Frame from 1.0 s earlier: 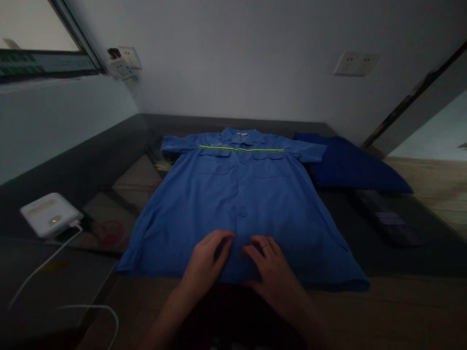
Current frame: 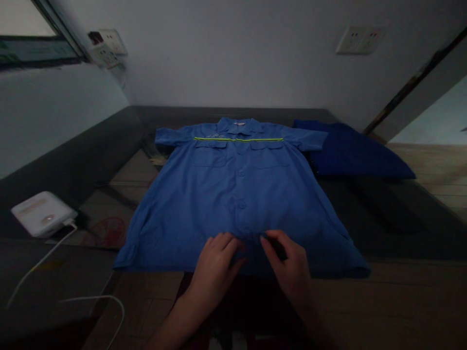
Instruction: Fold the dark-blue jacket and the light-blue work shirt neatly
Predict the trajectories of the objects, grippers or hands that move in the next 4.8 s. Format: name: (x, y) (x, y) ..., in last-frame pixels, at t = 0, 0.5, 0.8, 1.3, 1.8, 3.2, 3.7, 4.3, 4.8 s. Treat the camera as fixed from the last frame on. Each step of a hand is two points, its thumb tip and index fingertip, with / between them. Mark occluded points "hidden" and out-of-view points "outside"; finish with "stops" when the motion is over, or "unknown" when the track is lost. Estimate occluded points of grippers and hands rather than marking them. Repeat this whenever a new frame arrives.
left hand: (241, 258)/(244, 253) (242, 257)/(241, 258) (245, 258)/(243, 256) (239, 253)/(241, 256) (240, 253)/(241, 255) (232, 253)/(239, 256) (233, 254)/(239, 256) (234, 252)/(239, 252) (239, 245)/(233, 238)
right hand: (263, 239)/(260, 240) (256, 248)/(251, 248) (270, 244)/(269, 247) (254, 247)/(248, 247) (256, 250)/(247, 250) (252, 252)/(251, 254) (253, 250)/(249, 252) (249, 249)/(244, 250) (249, 249)/(246, 256)

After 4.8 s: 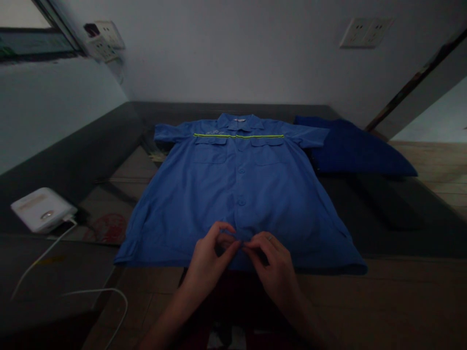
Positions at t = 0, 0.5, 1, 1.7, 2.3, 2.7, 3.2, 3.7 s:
left hand: (239, 241)/(233, 234) (235, 242)/(231, 237) (233, 245)/(235, 238) (237, 250)/(236, 242) (235, 249)/(236, 241) (238, 246)/(242, 240) (238, 244)/(245, 242) (234, 253)/(244, 247)
right hand: (249, 245)/(246, 252) (247, 245)/(238, 241) (246, 243)/(241, 253) (245, 244)/(248, 250) (244, 242)/(248, 244) (247, 247)/(241, 247) (250, 246)/(245, 245) (267, 237)/(261, 240)

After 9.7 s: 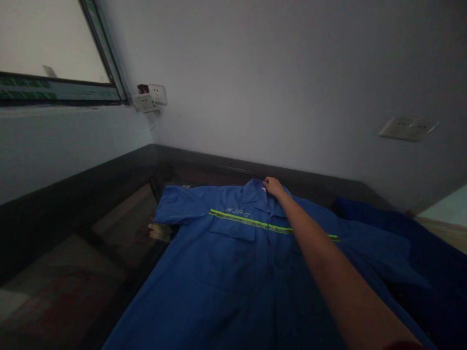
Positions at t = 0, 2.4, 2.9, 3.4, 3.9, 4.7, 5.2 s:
right hand: (263, 183)/(263, 184) (192, 216)/(213, 198) (196, 213)/(205, 200) (233, 181)/(225, 184) (234, 204)/(231, 192) (232, 204)/(229, 201) (218, 205)/(216, 196)

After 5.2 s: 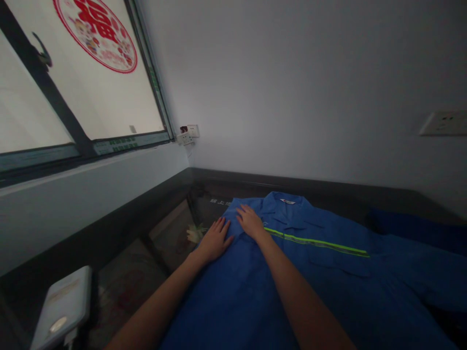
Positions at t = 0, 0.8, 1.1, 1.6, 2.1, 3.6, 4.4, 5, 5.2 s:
light-blue work shirt: (279, 299) (277, 294) (280, 293) (281, 302) (281, 306) (296, 294) (297, 300) (286, 294) (284, 292)
left hand: (234, 237)/(232, 222) (235, 239)/(233, 223) (235, 239)/(233, 223) (234, 238)/(235, 224) (232, 238)/(236, 225) (443, 254)/(450, 246) (460, 239)/(431, 238) (361, 238)/(364, 229) (339, 239)/(346, 230)
right hand: (239, 214)/(237, 208) (230, 210)/(231, 203) (231, 209)/(231, 202) (240, 213)/(237, 202) (241, 224)/(241, 210) outside outside (416, 298)/(400, 276) (407, 303)/(385, 283)

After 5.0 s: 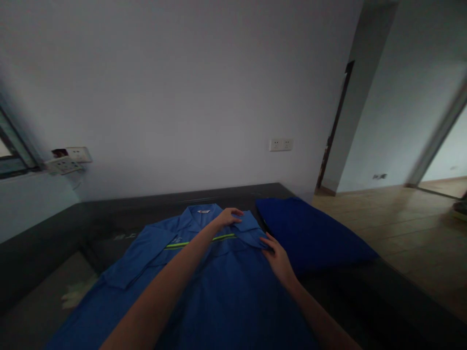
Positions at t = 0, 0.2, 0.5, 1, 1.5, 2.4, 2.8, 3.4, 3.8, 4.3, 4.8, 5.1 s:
light-blue work shirt: (198, 297) (197, 296) (197, 297) (200, 297) (198, 301) (200, 302) (201, 289) (205, 282) (202, 283) (199, 286) (199, 286) (199, 282)
left hand: (242, 222)/(244, 216) (233, 229)/(238, 220) (236, 225)/(236, 219) (236, 230)/(239, 221) (226, 224)/(235, 220) (229, 223)/(235, 217) (247, 213)/(243, 216) (249, 212)/(250, 210) (253, 219)/(254, 215) (260, 231)/(253, 220) (252, 224)/(252, 217) (255, 228)/(252, 218)
right hand: (265, 248)/(259, 238) (261, 253)/(254, 247) (260, 256)/(250, 250) (267, 259)/(254, 252) (264, 252)/(254, 250) (272, 248)/(261, 236) (258, 257)/(252, 251) (250, 261)/(250, 250) (250, 265)/(247, 254) (247, 271)/(243, 254) (253, 260)/(253, 249) (254, 262)/(251, 251)

